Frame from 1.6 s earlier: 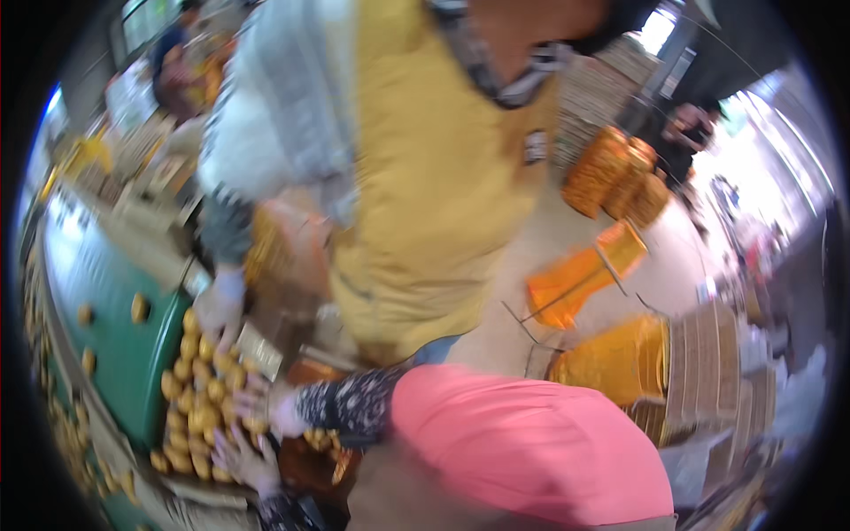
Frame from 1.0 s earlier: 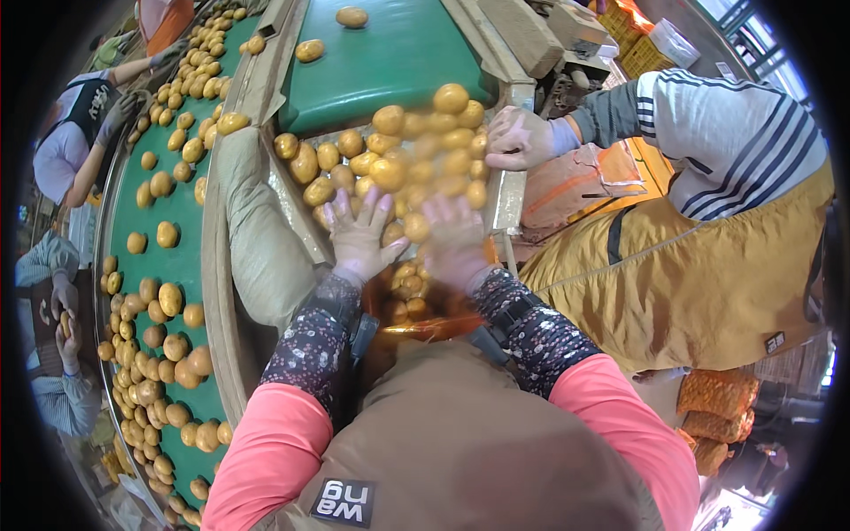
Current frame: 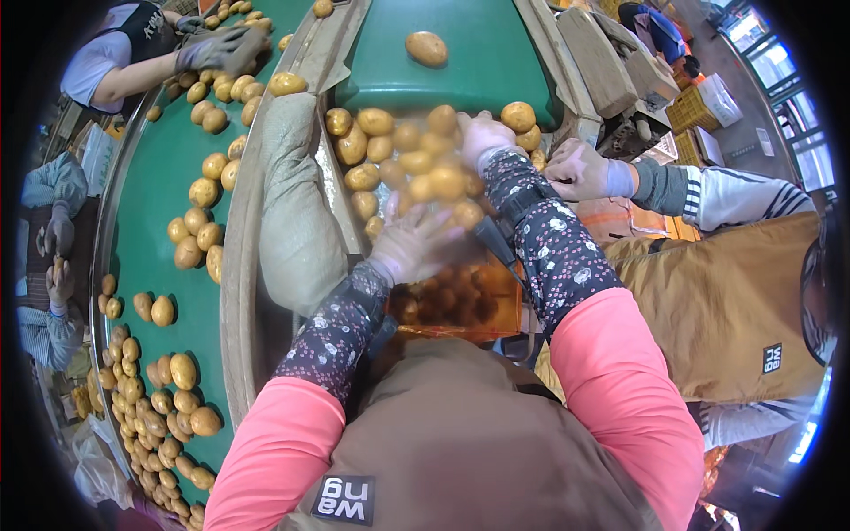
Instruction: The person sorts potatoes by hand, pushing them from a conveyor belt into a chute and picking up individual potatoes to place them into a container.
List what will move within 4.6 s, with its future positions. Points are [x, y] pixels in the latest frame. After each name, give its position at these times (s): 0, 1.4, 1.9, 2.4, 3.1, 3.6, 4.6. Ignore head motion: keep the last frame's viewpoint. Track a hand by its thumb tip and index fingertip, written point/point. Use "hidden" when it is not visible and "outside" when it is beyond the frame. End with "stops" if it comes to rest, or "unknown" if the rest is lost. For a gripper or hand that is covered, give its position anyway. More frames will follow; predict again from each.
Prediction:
large oblong orange-brown potato: [426, 49] [426, 49] [426, 49] [426, 49] [420, 151] [594, 176] hidden
left hand: [441, 264]/[457, 225] [448, 229]/[463, 195] [434, 245]/[433, 215] [438, 237]/[440, 204] [442, 236]/[441, 214] [446, 224]/[455, 193] [439, 231]/[447, 199]
right hand: [459, 144]/[464, 120] [713, 82]/[722, 71] [419, 195]/[399, 173] [428, 178]/[423, 138] [404, 170]/[418, 125] [613, 156]/[601, 154] [469, 175]/[465, 148]

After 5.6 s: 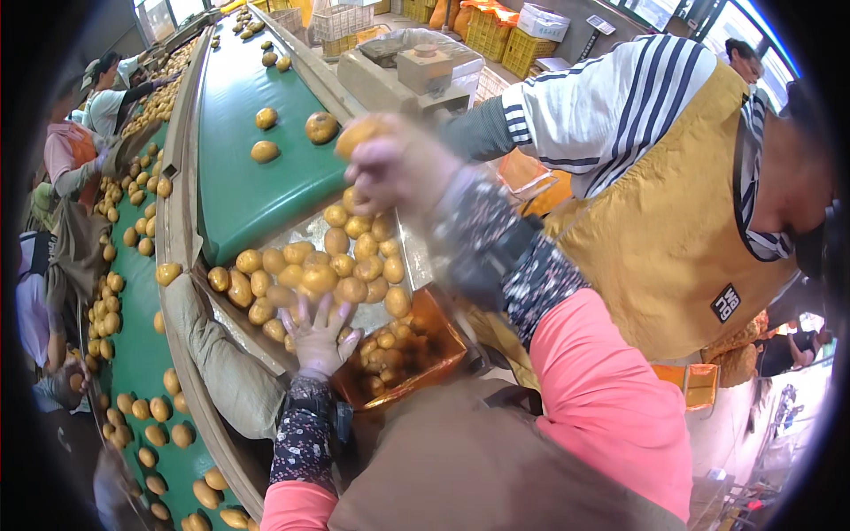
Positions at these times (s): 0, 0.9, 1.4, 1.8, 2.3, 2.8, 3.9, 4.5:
lumpy brown potato: hidden hidden hidden hidden [367, 217] [345, 223] [424, 192] hidden
small yellow potato: hidden hidden hidden hidden hidden hidden [450, 222] [518, 152]
left hand: [357, 329]/[346, 300] [353, 338]/[335, 306] [354, 347]/[345, 315] [354, 347]/[346, 312] [355, 347]/[346, 313] [356, 348]/[355, 316] [360, 339]/[361, 314] [361, 332]/[366, 309]
right hand: [364, 140]/[356, 124] [359, 323]/[343, 289] [356, 263]/[360, 237] [333, 283]/[326, 251] [343, 252]/[346, 241] [353, 238]/[353, 190] [449, 174]/[418, 178] [532, 125]/[503, 123]

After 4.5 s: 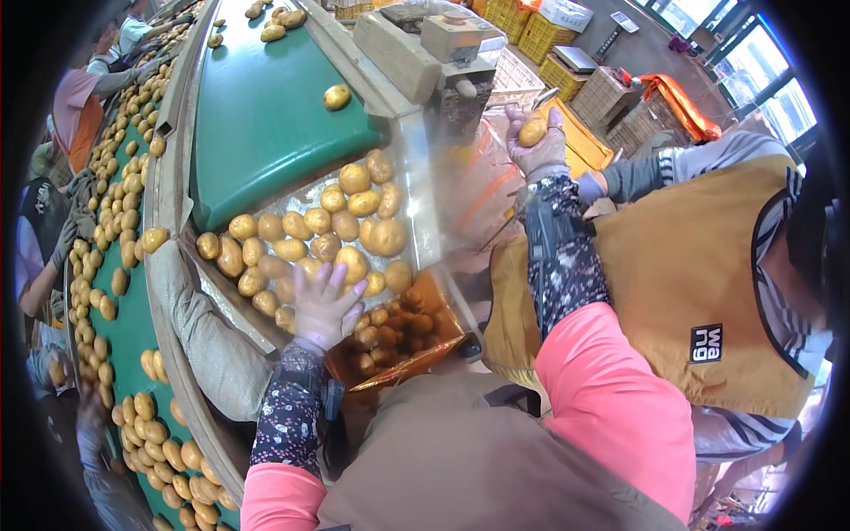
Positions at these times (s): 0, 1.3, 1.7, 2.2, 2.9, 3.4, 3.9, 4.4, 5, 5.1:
large round golden potato: hidden hidden hidden hidden hidden [299, 92] [299, 92] [299, 92] [315, 182] [320, 144]
left hand: [357, 304]/[363, 280] [350, 309]/[358, 284] [358, 320]/[360, 295] [355, 322]/[359, 296] [355, 308]/[360, 282] [357, 302]/[364, 277] [349, 305]/[355, 279] [351, 309]/[355, 282] [345, 296]/[350, 271] [350, 302]/[355, 276]
right hand: [550, 105]/[520, 100] outside [352, 266]/[337, 247] [372, 227]/[368, 207] [320, 211]/[315, 164] [367, 121]/[348, 97] [335, 212]/[320, 189] [347, 240]/[328, 210] [317, 217]/[313, 152] [315, 184]/[305, 118]

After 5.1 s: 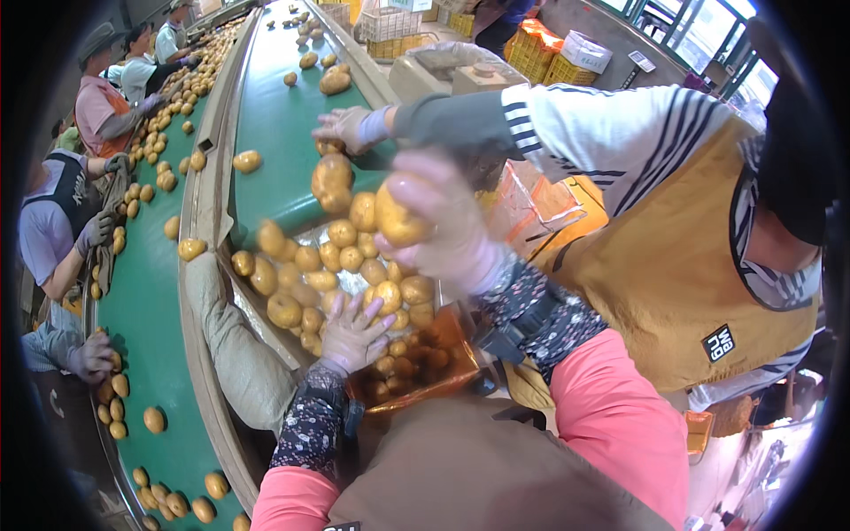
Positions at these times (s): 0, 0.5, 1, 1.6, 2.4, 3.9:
large brown potato: [332, 178] [332, 178] [321, 210] [314, 229] [502, 255] hidden
left hand: [383, 336]/[391, 314] [387, 346]/[394, 324] [381, 352]/[388, 331] [383, 356]/[391, 335] [392, 342]/[403, 319] [388, 351]/[394, 331]
right hand: [381, 237]/[384, 182] [474, 47]/outside [336, 232]/[345, 180] [325, 207]/[296, 208] [523, 238]/[485, 229] [393, 220]/[403, 187]

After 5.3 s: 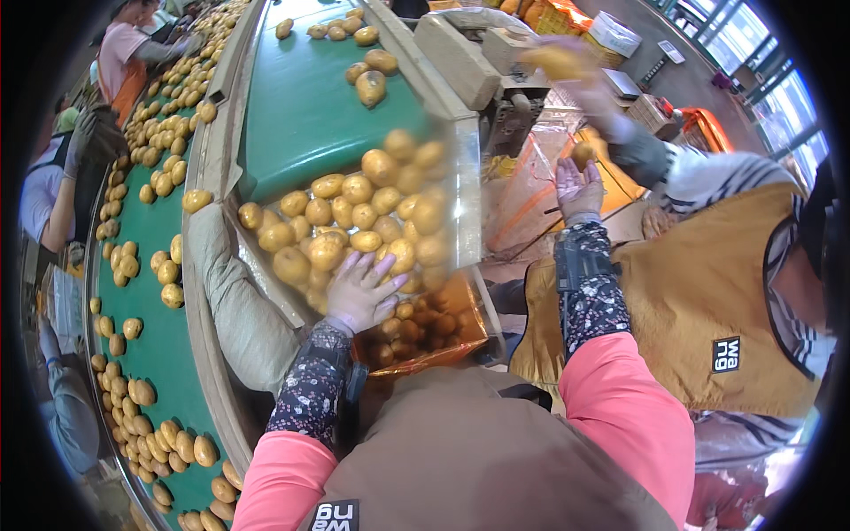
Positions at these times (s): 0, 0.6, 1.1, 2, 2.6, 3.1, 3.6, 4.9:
round brown potato: [371, 88] [377, 125] [374, 143] hidden hidden hidden hidden hidden
large potato with dark blemish: hidden hidden hidden hidden hidden [405, 264] [512, 59] hidden
left hand: [394, 295]/[406, 273] [389, 300]/[396, 277] [388, 303]/[398, 278] [393, 302]/[402, 280] [400, 329]/[409, 308] [396, 320]/[409, 292] [397, 308]/[405, 289] [401, 311]/[411, 286]
right hand: [586, 161]/[573, 157] [373, 136]/[396, 98] [362, 160]/[372, 123] [295, 298]/[272, 307] [305, 302]/[287, 284] [397, 289]/[410, 238] [468, 97]/[548, 12] [396, 196]/[379, 148]

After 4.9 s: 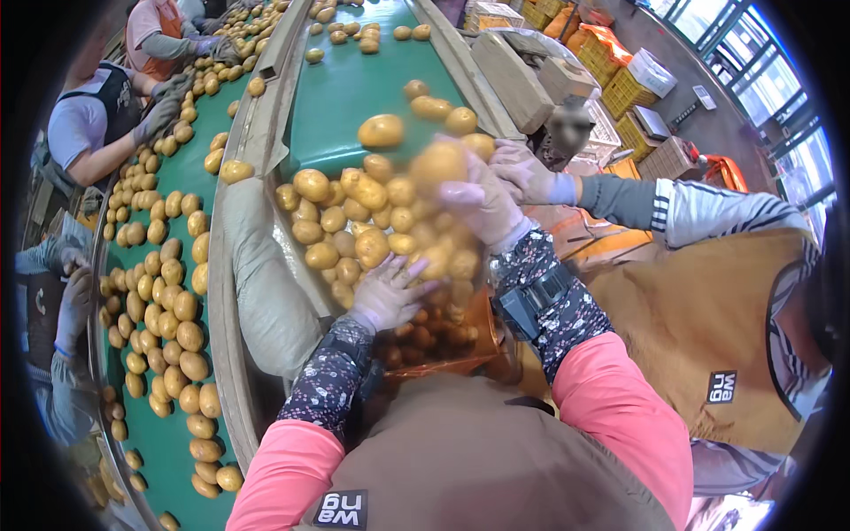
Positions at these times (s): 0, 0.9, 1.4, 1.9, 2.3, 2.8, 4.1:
large round yellow potato: [440, 167] [588, 204] hidden hidden hidden hidden hidden
left hand: [417, 303]/[432, 280] [418, 283]/[434, 261] [418, 283]/[434, 264] [404, 293]/[416, 272] [401, 308]/[408, 287] [399, 295]/[406, 272] [402, 305]/[415, 279]
right hand: [444, 180]/[431, 137] [580, 224]/[590, 177] [648, 1]/outside [415, 241]/[400, 204] [405, 270]/[405, 226] [403, 255]/[408, 208] [344, 229]/[337, 201]

